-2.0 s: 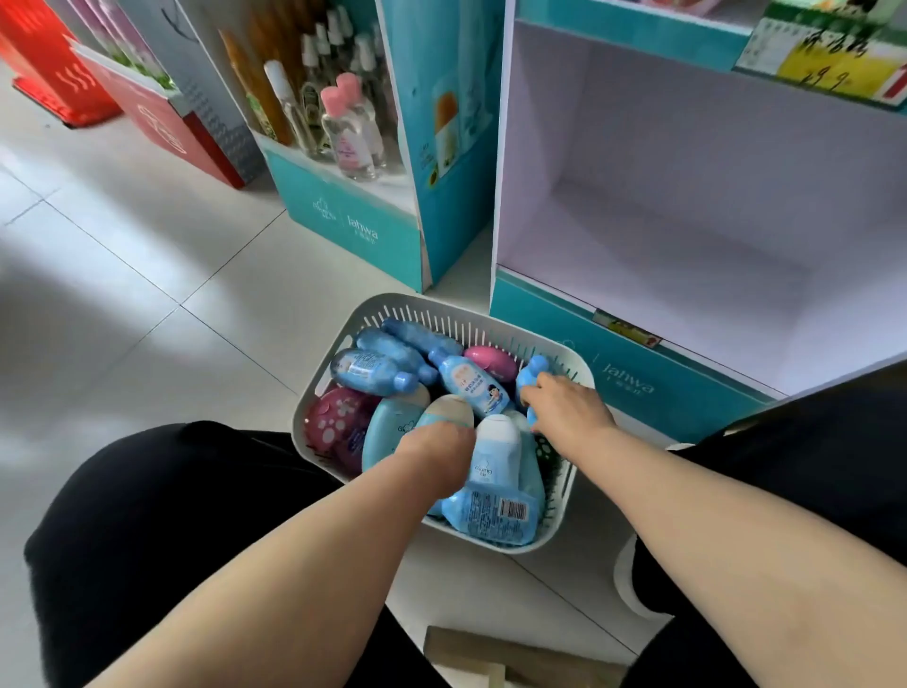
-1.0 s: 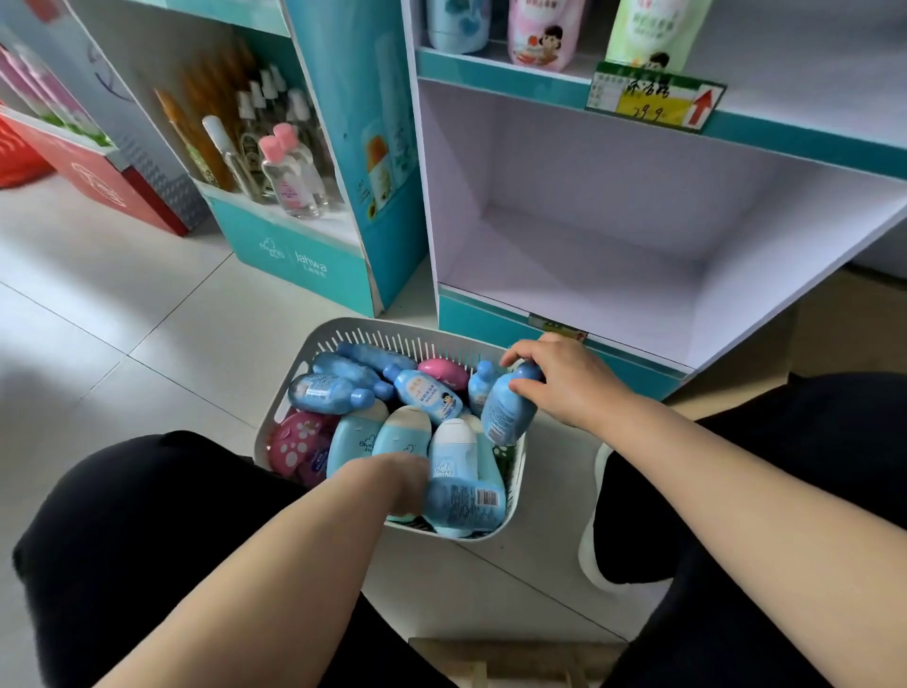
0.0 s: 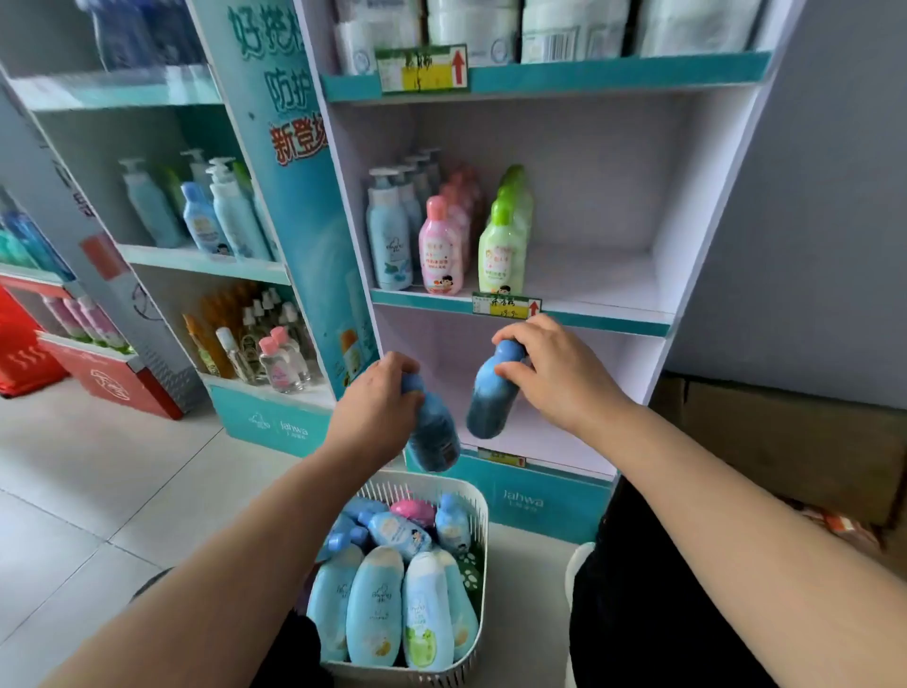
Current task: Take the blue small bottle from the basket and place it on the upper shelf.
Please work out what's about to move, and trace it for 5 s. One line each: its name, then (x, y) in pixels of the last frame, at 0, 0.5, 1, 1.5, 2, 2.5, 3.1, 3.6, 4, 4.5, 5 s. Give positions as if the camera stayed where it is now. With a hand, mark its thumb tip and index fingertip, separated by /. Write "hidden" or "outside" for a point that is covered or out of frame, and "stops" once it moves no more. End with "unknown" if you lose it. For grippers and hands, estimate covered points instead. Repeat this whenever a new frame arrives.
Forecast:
small blue bottle: (429, 427) (542, 240) (584, 199) (577, 204) (572, 209) (575, 207) (570, 182) stops
small blue bottle: (495, 392) (586, 290) (586, 282) (587, 260) (585, 268) (587, 266) (589, 266) (568, 266) (570, 250) (566, 236) (564, 231)
left hand: (416, 387)/(411, 362) (526, 191)/(524, 168) (582, 161)/(583, 159) (594, 173)/(560, 164) (587, 173)/(559, 169) (591, 172)/(572, 160) (579, 161)/(569, 163) (483, 237)/(493, 239) (432, 338)/(430, 343) (464, 351)/(466, 349) (465, 358)/(467, 357)
right hand: (497, 362)/(493, 336) (597, 233)/(597, 206) (603, 213)/(608, 198) (600, 196)/(606, 181) (591, 215)/(609, 198) (598, 212)/(611, 206) (596, 215)/(613, 206) (578, 222)/(588, 211) (571, 201)/(582, 188) (568, 188)/(581, 177) (565, 186)/(581, 174)

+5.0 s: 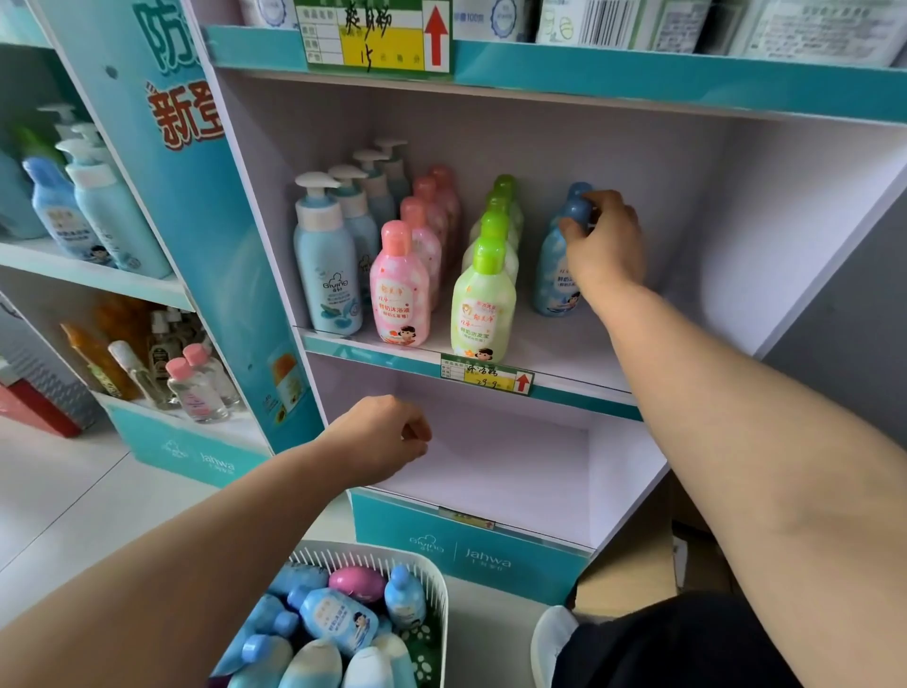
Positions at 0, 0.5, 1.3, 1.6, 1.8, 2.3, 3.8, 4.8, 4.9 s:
small blue bottle: (269, 616) (269, 616) (269, 616) (269, 616) (269, 616) (269, 616) (267, 596) (332, 610) (345, 593)
small blue bottle: (238, 651) (238, 651) (238, 651) (238, 651) (238, 651) (205, 652) (340, 619) (403, 623) (429, 629)
left hand: (427, 439)/(430, 432) (426, 439)/(430, 433) (285, 617)/(306, 599) (213, 648)/(246, 614) (201, 610)/(236, 590) (171, 599)/(201, 585) (263, 609)/(262, 579) (333, 587)/(317, 574) (341, 564)/(329, 543)
right hand: (569, 213)/(588, 198) (558, 221)/(610, 202) (381, 612)/(366, 589) (375, 639)/(363, 610) (342, 626)/(327, 601) (239, 662)/(251, 626) (328, 606)/(336, 575) (387, 588)/(401, 557) (409, 588)/(430, 558)

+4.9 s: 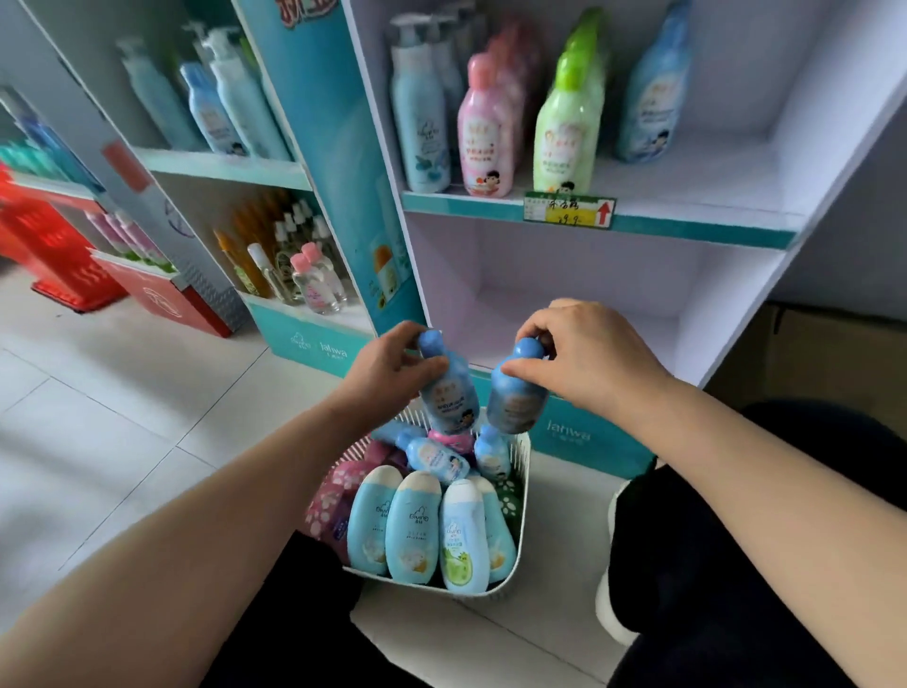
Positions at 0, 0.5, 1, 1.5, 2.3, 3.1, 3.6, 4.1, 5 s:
small blue bottle: (446, 387) (628, 158) (638, 129) (640, 126) hidden (659, 81) (659, 81) (659, 81) hidden
small blue bottle: (517, 390) (681, 295) (689, 269) (663, 265) (656, 111) (645, 139) (652, 135) stops
left hand: (443, 360)/(433, 347) (682, 77)/(671, 48) (675, 37)/(689, 21) (675, 36)/(681, 14) (513, 143)/(541, 140) (501, 216)/(519, 207) (459, 277)/(477, 267) (355, 391)/(367, 377) (375, 437)/(374, 439)
right hand: (500, 363)/(517, 347) (663, 236)/(678, 221) (678, 209)/(693, 210) (655, 199)/(672, 201) (663, 6)/(687, 16) (632, 61)/(679, 25) (585, 219)/(585, 199) (485, 381)/(476, 369) (490, 438)/(482, 424)

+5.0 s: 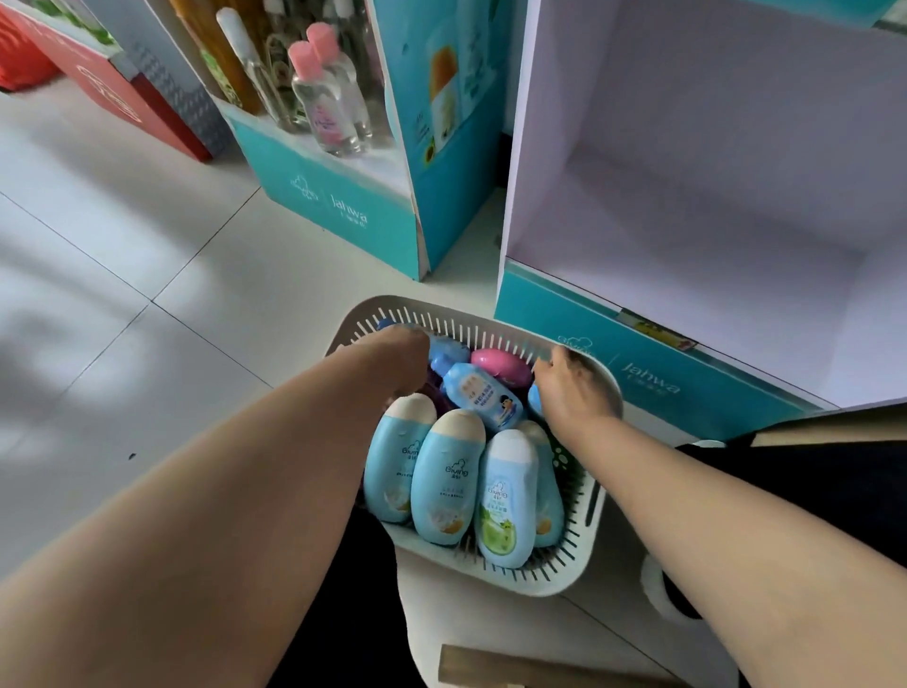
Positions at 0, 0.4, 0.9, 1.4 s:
small blue bottle: (540, 397) (549, 389) (579, 408) (620, 431)
small blue bottle: (480, 393) (480, 393) (490, 395) (528, 382)
left hand: (408, 371)/(404, 369) (421, 361)/(424, 341) (466, 358)/(458, 348) (513, 343)/(523, 308)
right hand: (559, 390)/(549, 367) (560, 384)/(565, 360) (589, 403)/(584, 378) (658, 431)/(638, 393)

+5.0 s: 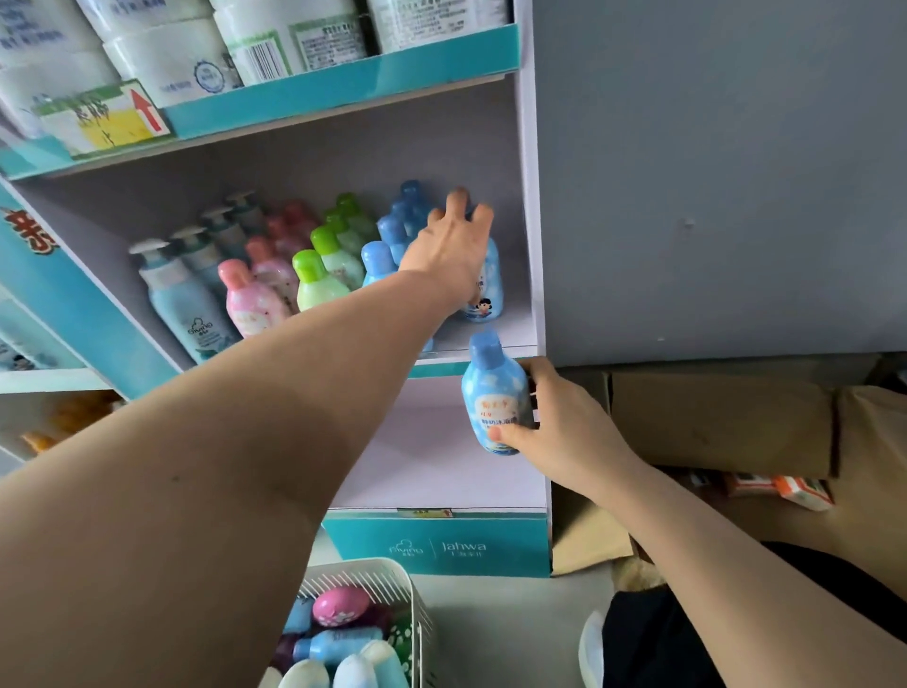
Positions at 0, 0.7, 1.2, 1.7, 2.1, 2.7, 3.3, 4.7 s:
small blue bottle: (482, 275) (473, 262) (480, 241) (482, 224) (483, 219) (477, 213) (477, 213) hidden
small blue bottle: (496, 397) (525, 406) (533, 398) (517, 387) (513, 378) (519, 372) (473, 318) (468, 251)
left hand: (465, 289)/(478, 217) (478, 315)/(487, 314) (500, 294)/(491, 297) (502, 282)/(493, 277) (497, 284)/(497, 267) (478, 274)/(499, 259) (371, 372)/(394, 350) (364, 419)/(379, 400)
right hand: (485, 427)/(506, 374) (516, 439)/(538, 384) (522, 430)/(546, 379) (504, 417)/(528, 366) (499, 409)/(521, 358) (504, 408)/(529, 358) (456, 347)/(495, 302) (480, 241)/(464, 194)

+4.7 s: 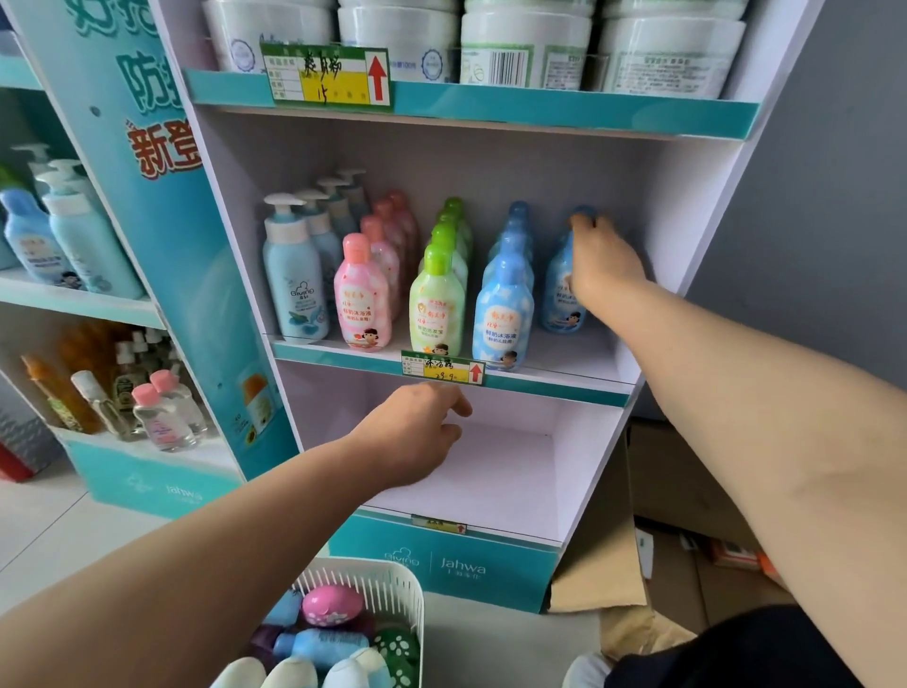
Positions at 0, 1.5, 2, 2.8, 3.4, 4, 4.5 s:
small blue bottle: (285, 607) (285, 607) (285, 607) (229, 600) (276, 603) (352, 620) (349, 614)
left hand: (457, 419)/(470, 403) (360, 510)/(375, 480) (219, 589)/(249, 558) (152, 629)/(159, 632) (181, 623)/(196, 611) (266, 624)/(268, 619) (289, 646)/(288, 635)
right hand: (584, 275)/(578, 227) (553, 420)/(543, 374) (395, 554)/(379, 529) (245, 602)/(235, 583) (266, 613)/(265, 575) (339, 624)/(341, 586) (340, 591)/(349, 571)

